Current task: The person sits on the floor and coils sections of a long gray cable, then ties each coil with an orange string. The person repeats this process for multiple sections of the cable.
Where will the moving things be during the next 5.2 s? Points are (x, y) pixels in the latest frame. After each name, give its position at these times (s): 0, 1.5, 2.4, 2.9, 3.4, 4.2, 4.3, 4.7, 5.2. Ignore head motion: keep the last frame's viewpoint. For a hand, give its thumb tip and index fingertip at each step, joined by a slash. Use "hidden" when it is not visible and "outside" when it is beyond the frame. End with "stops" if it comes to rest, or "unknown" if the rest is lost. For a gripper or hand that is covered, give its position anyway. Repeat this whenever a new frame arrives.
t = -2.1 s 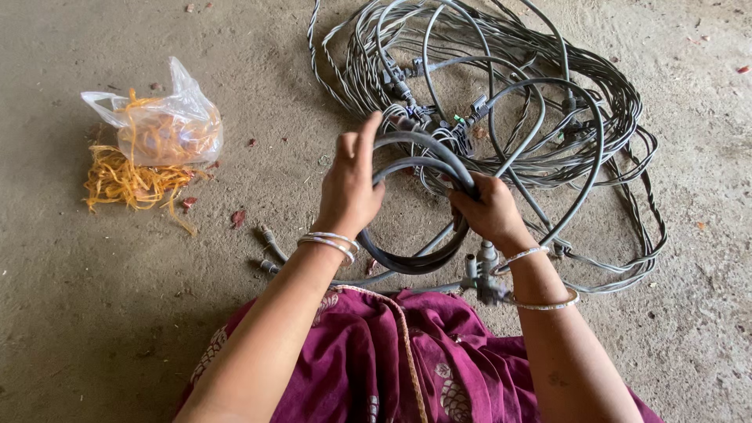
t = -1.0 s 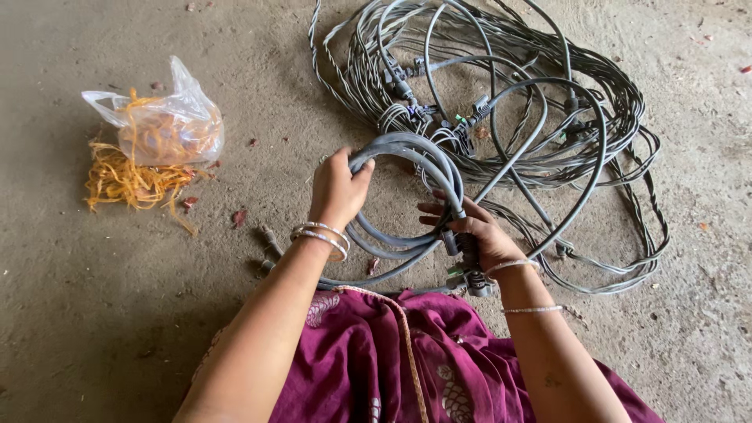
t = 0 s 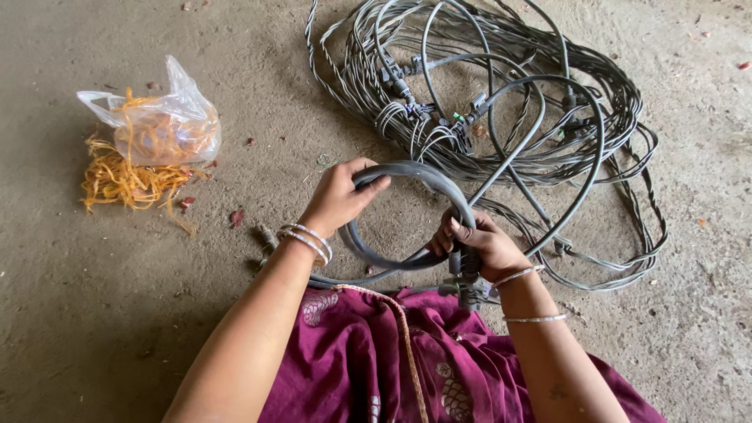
long gray cable: (408, 216) (419, 208) (420, 198) (442, 191) (415, 203) (433, 201) (439, 201) (486, 202) (430, 201)
orange string: hidden hidden (140, 158) (271, 157) (452, 208) (436, 203) (442, 204) (453, 219) (466, 199)
left hand: (389, 182)/(379, 187) (328, 226)/(328, 178) (216, 109)/(212, 104) (379, 152)/(382, 145) (452, 200)/(454, 170) (383, 212)/(390, 208) (364, 229)/(374, 206) (276, 201)/(243, 154) (395, 209)/(401, 215)
right hand: (456, 227)/(452, 233) (429, 188)/(446, 198) (441, 175)/(443, 179) (457, 175)/(462, 175) (450, 175)/(446, 179) (453, 184)/(459, 185) (464, 181)/(470, 185) (519, 185)/(522, 193) (447, 181)/(457, 184)

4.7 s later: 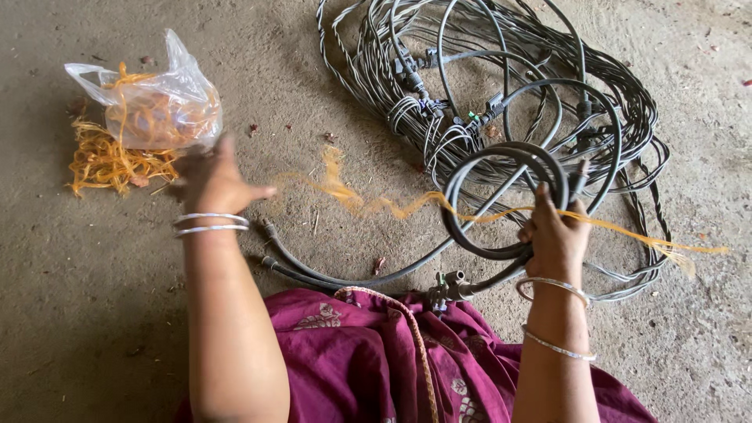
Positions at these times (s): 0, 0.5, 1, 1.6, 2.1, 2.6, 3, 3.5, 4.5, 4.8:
long gray cable: (505, 201) (450, 197) (402, 189) (387, 176) (381, 188) (381, 193) (378, 187) (370, 190) (388, 189) (377, 198)
orange string: (470, 216) (487, 197) (391, 206) (410, 168) (383, 240) (402, 164) (406, 157) (406, 169) (401, 188) (390, 195)
left hand: (286, 187)/(252, 134) (413, 203)/(417, 209) (387, 198)/(399, 193) (403, 168)/(409, 174) (396, 161)/(396, 169) (388, 158)/(387, 166) (396, 184)/(373, 186) (387, 163)/(376, 190) (383, 194)/(382, 198) (383, 205)/(380, 209)
right hand: (542, 187)/(544, 195) (471, 178)/(479, 182) (405, 190)/(422, 184) (392, 194)/(407, 167) (386, 208)/(395, 194) (404, 171)/(400, 164) (414, 170)/(402, 168) (413, 178)/(399, 178) (394, 209)/(395, 196) (397, 215)/(392, 201)

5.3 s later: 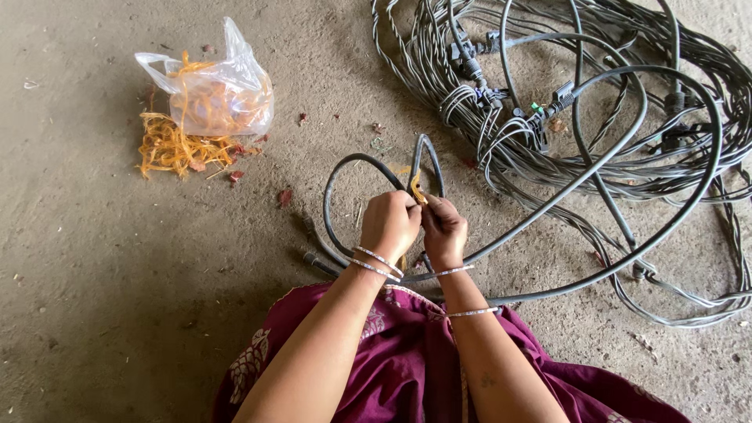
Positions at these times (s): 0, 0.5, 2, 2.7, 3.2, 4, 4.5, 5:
long gray cable: (394, 197) (386, 203) (398, 200) (399, 200) (404, 197) (401, 201) (397, 201) (406, 173)
orange string: (416, 192) (403, 187) (431, 241) (435, 236) (432, 235) (427, 233) (425, 237) (433, 239)
left hand: (417, 205)/(413, 207) (444, 218)/(433, 224) (407, 212)/(404, 201) (417, 209)/(413, 209) (418, 194)/(420, 198) (398, 212)/(391, 215) (387, 206)/(385, 203) (426, 197)/(418, 206)
right hand: (422, 206)/(421, 193) (409, 216)/(407, 204) (418, 219)/(416, 213) (428, 214)/(430, 212) (425, 214)/(426, 214) (425, 220)/(426, 222) (429, 220)/(438, 200) (428, 234)/(432, 204)

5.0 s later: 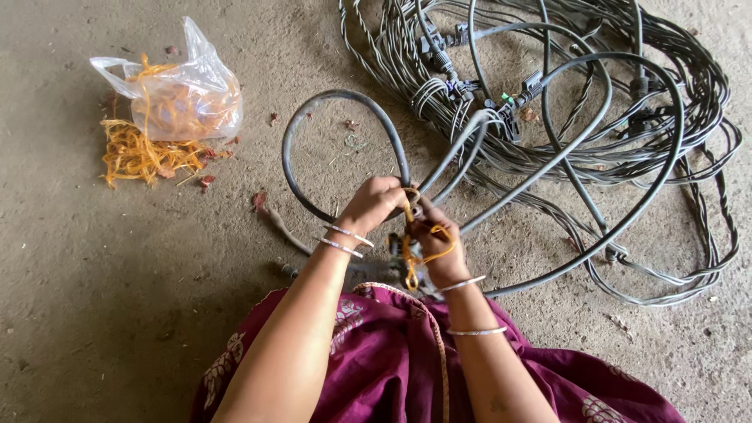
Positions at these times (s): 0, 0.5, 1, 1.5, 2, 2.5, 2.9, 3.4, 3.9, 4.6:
long gray cable: (388, 170) (417, 158) (409, 158) (413, 186) (426, 191) (437, 205) (433, 196) (438, 193) (439, 176) (446, 161)
orange string: (418, 235) (418, 241) (419, 243) (394, 243) (388, 253) (408, 239) (412, 231) (435, 249) (447, 229) (447, 205)
left hand: (409, 193)/(402, 203) (395, 176)/(392, 201) (390, 183)/(391, 204) (370, 201)/(363, 211) (373, 197)/(364, 208) (357, 181)/(358, 197) (341, 177)/(347, 173) (427, 253)/(432, 235) (424, 204)/(421, 215) (424, 182)/(420, 166)
right hand: (413, 230)/(416, 200) (435, 219)/(438, 208) (473, 216)/(469, 219) (434, 210)/(434, 206) (435, 215)/(441, 211) (481, 212)/(475, 230) (503, 206)/(475, 225) (508, 202)/(480, 221) (518, 192)/(485, 210) (526, 173)/(491, 193)

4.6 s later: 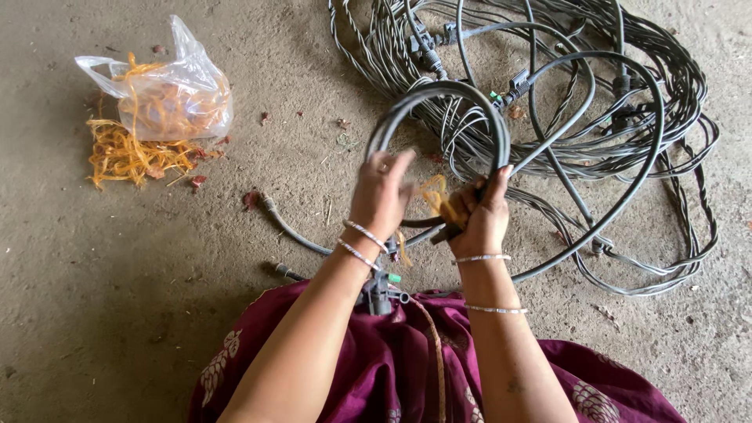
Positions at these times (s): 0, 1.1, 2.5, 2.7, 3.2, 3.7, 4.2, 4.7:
long gray cable: (437, 159) (432, 173) (458, 192) (453, 192) (438, 194) (430, 192) (430, 197) (428, 208)
orange string: (438, 202) (445, 203) (428, 216) (439, 213) (445, 227) (433, 216) (453, 233) (461, 242)
left hand: (415, 180)/(412, 164) (437, 205)/(443, 181) (426, 171)/(436, 174) (442, 173)/(451, 180) (415, 188)/(420, 179) (418, 202)/(420, 203) (453, 225)/(433, 217) (447, 246)/(451, 200)
right hand: (515, 170)/(481, 190) (521, 173)/(490, 175) (448, 215)/(458, 211) (452, 224)/(498, 216) (447, 256)/(466, 215) (446, 236)/(448, 224) (475, 238)/(471, 231) (459, 236)/(453, 243)

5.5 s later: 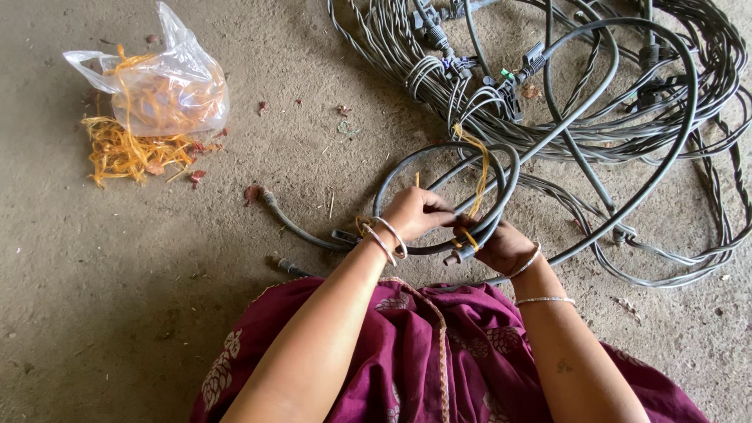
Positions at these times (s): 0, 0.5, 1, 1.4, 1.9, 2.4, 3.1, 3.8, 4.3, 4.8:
orange string: (474, 211) (473, 230) (480, 221) (477, 224) (471, 242) (473, 232) (478, 222) (489, 230) (477, 229) (473, 226)
left hand: (455, 216)/(451, 205) (473, 215)/(475, 208) (471, 228)/(452, 217) (464, 236)/(450, 223) (457, 236)/(452, 232) (449, 212)/(452, 220) (444, 213)/(440, 215) (404, 186)/(407, 189) (421, 180)/(418, 183) (478, 178)/(465, 154)
right hand: (475, 218)/(460, 221) (469, 221)/(452, 221) (472, 224)/(458, 227) (466, 229)/(454, 229) (476, 227)/(474, 226) (477, 236)/(478, 230) (488, 218)/(482, 218) (517, 242)/(515, 236) (495, 214)/(491, 211) (475, 232)/(472, 231)

